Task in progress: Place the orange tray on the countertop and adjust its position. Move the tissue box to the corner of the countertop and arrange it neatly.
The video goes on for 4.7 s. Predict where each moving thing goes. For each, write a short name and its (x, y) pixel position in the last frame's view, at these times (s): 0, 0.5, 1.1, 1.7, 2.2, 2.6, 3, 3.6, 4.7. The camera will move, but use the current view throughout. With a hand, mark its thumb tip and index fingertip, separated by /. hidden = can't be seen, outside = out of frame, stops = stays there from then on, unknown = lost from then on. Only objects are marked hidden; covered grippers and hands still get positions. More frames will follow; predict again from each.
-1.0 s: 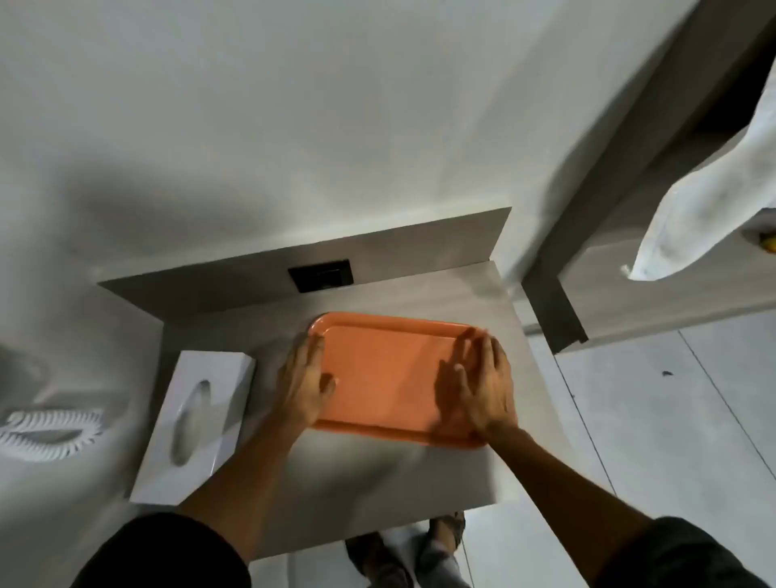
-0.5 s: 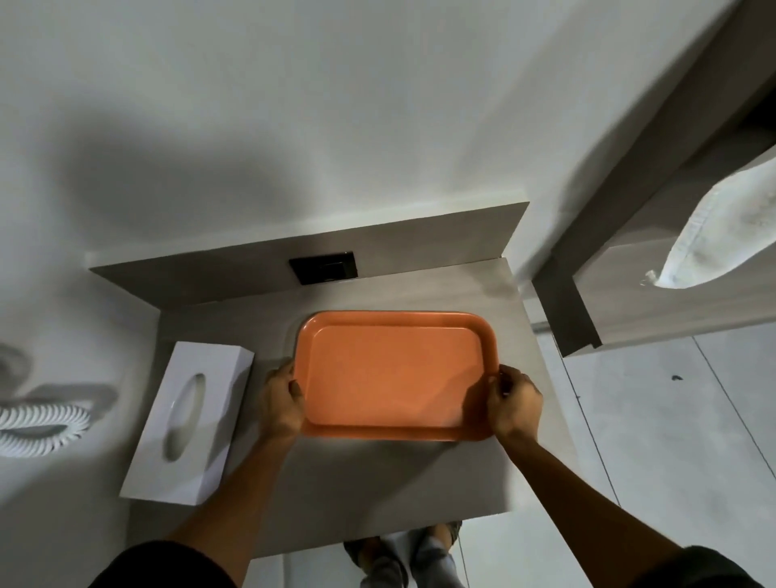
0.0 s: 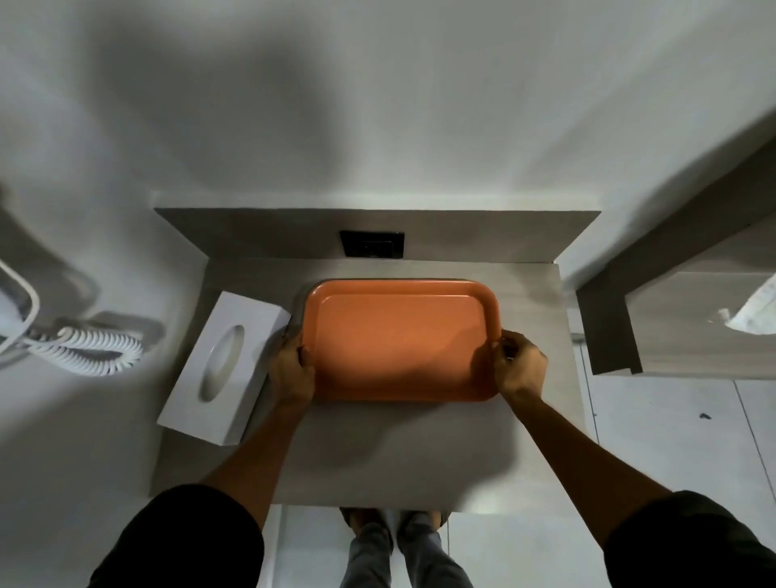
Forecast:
orange plastic tray: (401, 341) (401, 338) (399, 327) (397, 314) stops
white tissue box: (224, 365) (224, 365) (224, 365) (224, 365) (220, 360) (230, 361) (225, 339) (225, 304) (215, 304)
left hand: (303, 352)/(301, 340) (363, 396)/(344, 356) (374, 424)/(360, 379) (363, 398)/(350, 354) (248, 381)/(202, 352) (251, 401)/(190, 365) (253, 372)/(187, 346) (250, 333)/(190, 309) (235, 357)/(216, 330)
right hand: (499, 346)/(502, 337) (438, 404)/(438, 360) (425, 427)/(432, 383) (413, 414)/(419, 368) (307, 441)/(304, 393) (279, 437)/(279, 389) (277, 437)/(280, 389) (277, 435)/(279, 388) (248, 326)/(249, 284)

